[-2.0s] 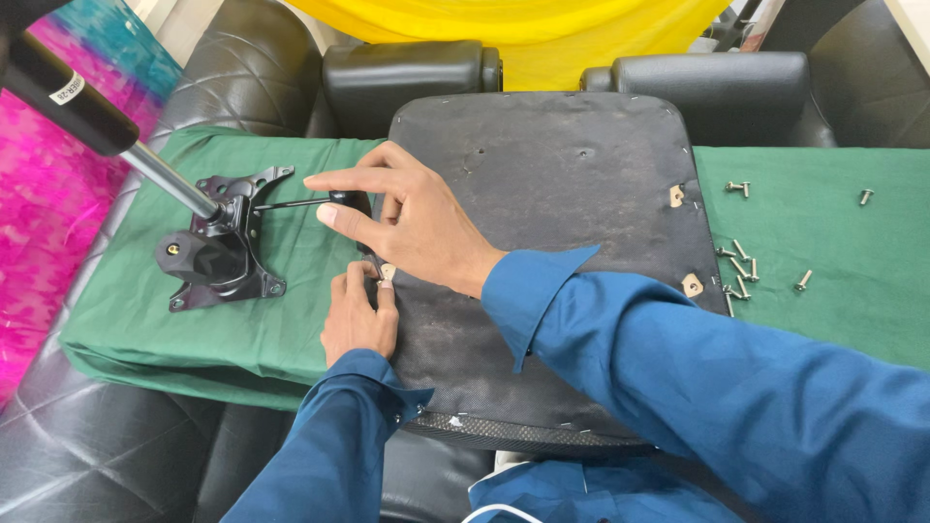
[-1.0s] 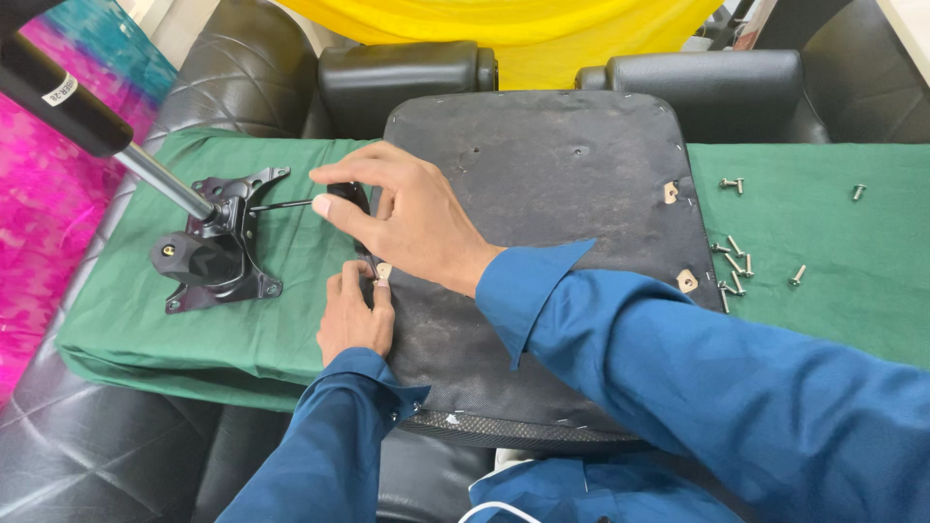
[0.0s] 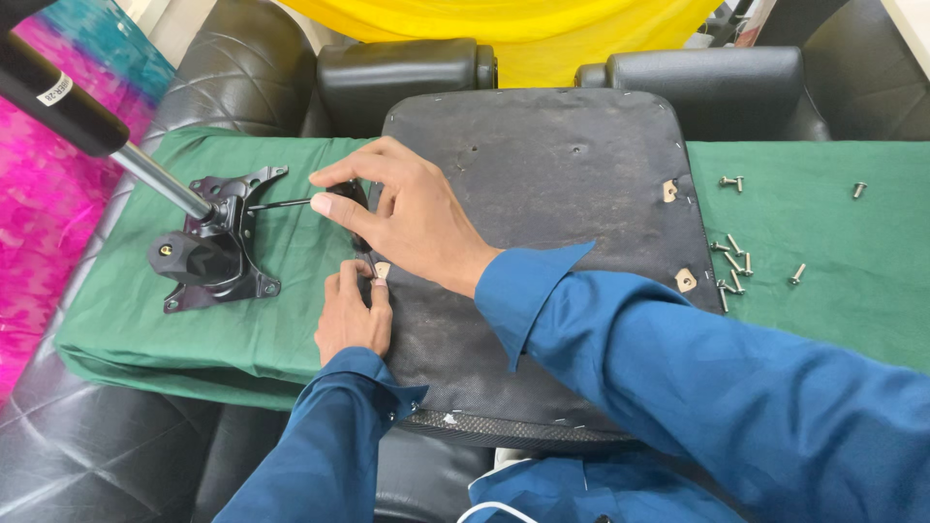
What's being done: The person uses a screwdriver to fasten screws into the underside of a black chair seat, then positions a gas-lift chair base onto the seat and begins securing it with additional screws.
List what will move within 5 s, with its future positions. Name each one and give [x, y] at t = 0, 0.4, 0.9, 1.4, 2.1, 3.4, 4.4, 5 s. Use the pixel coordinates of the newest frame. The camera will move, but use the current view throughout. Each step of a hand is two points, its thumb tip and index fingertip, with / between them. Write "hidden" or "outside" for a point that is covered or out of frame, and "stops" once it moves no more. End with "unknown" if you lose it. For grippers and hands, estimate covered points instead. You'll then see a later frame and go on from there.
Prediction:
black-handled screwdriver: [357, 225] [363, 230] [369, 228] [368, 229] [363, 228] [365, 232] [387, 227] [541, 194]
right hand: [329, 203]/[319, 182] [342, 200]/[326, 177] [347, 194]/[332, 175] [342, 198]/[331, 179] [348, 197]/[327, 162] [335, 202]/[331, 181] [379, 212]/[370, 174] [558, 221]/[563, 209]

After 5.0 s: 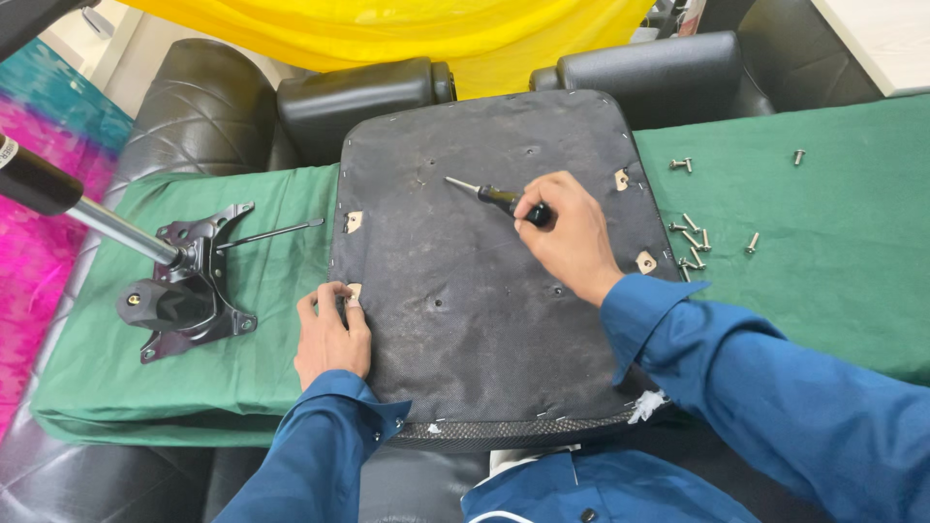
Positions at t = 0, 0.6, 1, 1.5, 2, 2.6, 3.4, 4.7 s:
black-handled screwdriver: [501, 199] [511, 231] [510, 232] [511, 231] [517, 228] [517, 228] [517, 228] [409, 252]
silver screw: [343, 298] hidden hidden hidden [518, 221] [663, 213] [682, 230] [661, 225]
left hand: [351, 303]/[346, 293] [355, 295]/[339, 300] [354, 292]/[332, 296] [350, 290]/[343, 297] [508, 214]/[516, 218] [486, 239]/[463, 208] [431, 284]/[386, 249] [334, 354]/[310, 326]
right hand: [520, 223]/[522, 211] [527, 282]/[534, 224] [528, 286]/[532, 234] [545, 270]/[552, 231] [546, 227]/[540, 212] [664, 221]/[663, 215] [685, 231]/[686, 212] [384, 228]/[361, 180]

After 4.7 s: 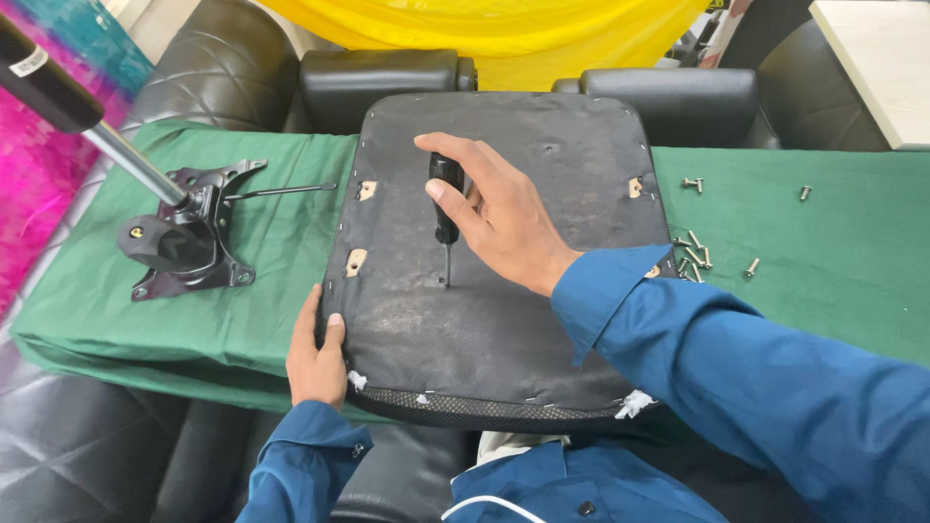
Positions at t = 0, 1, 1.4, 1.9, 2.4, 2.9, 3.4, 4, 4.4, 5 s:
black-handled screwdriver: [446, 218] [295, 295] [292, 295] [287, 307] [296, 307] [304, 303] [312, 299] [313, 308] [311, 306] [306, 306]
left hand: [338, 316]/[316, 285] [320, 326]/[313, 295] stops
right hand: [429, 188]/[417, 134] [280, 291]/[249, 230] [278, 290]/[249, 229] [272, 309]/[232, 261] [267, 306]/[242, 264] [265, 297]/[241, 266] [282, 295]/[264, 255] [276, 300]/[266, 264] [277, 302]/[263, 267] [261, 293]/[260, 264]

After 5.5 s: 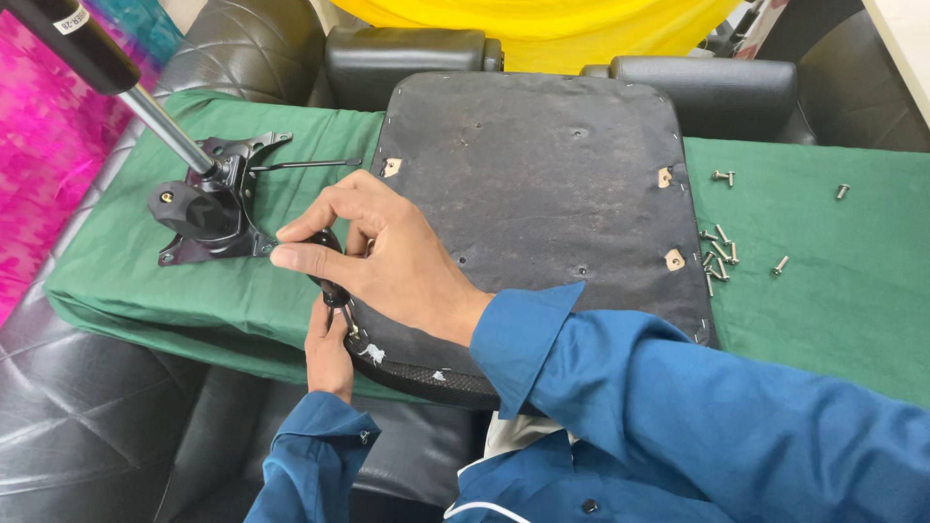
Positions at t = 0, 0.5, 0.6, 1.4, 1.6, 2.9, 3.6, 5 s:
black-handled screwdriver: [331, 283] [329, 283] [326, 279] [322, 284] [323, 284] [332, 264] [332, 285] [325, 276]
right hand: [288, 258]/[291, 240] [284, 256]/[273, 235] [289, 244]/[263, 217] [280, 253]/[272, 235] [274, 258]/[262, 232] [316, 233]/[288, 199] [286, 268]/[272, 247] [302, 239]/[270, 215]

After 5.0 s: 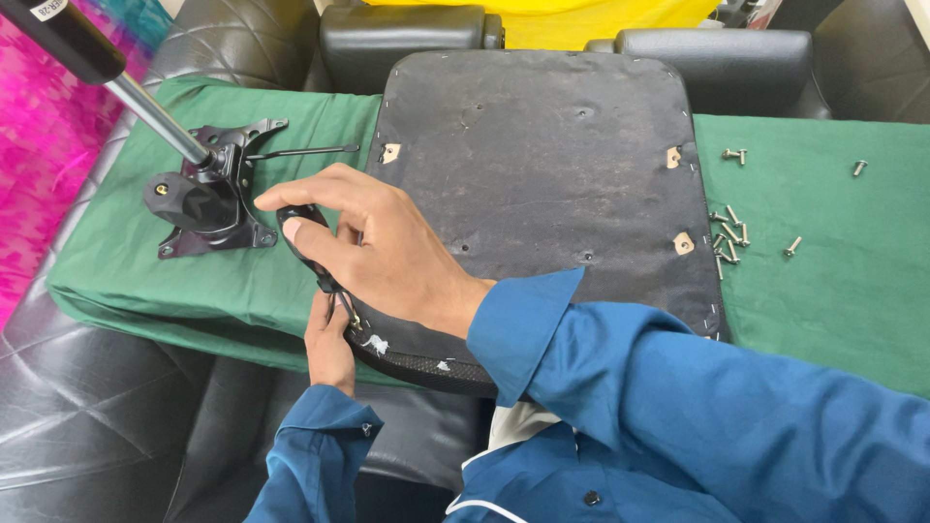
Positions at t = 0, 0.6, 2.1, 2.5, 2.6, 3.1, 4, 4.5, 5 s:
left hand: [343, 298]/[339, 273] [344, 301]/[346, 284] [342, 300]/[336, 276] [343, 301]/[337, 276] [343, 302]/[338, 277] [334, 307]/[329, 285] [355, 333]/[343, 319] [355, 334]/[337, 321] [363, 334]/[337, 319]
right hand: [294, 231]/[261, 207] [287, 240]/[256, 201] [282, 243]/[268, 213] [289, 251]/[278, 228] [286, 247]/[281, 224] [298, 260]/[276, 235] [296, 242]/[279, 209] [296, 243]/[286, 205] [288, 254]/[285, 231]

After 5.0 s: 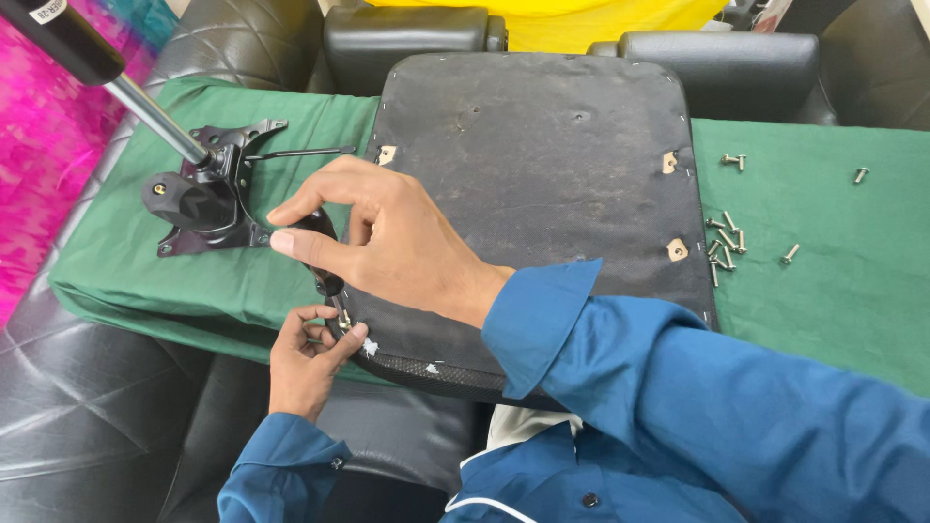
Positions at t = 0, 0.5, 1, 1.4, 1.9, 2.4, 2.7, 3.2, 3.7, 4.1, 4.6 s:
right hand: [285, 248]/[282, 226] [321, 221]/[281, 199] [310, 230]/[270, 191] [284, 252]/[277, 228] [319, 238]/[291, 202] [283, 268]/[277, 237] [307, 242]/[279, 229] [292, 240]/[316, 230] [290, 237]/[293, 200] [274, 237]/[280, 219] [281, 232]/[290, 184]

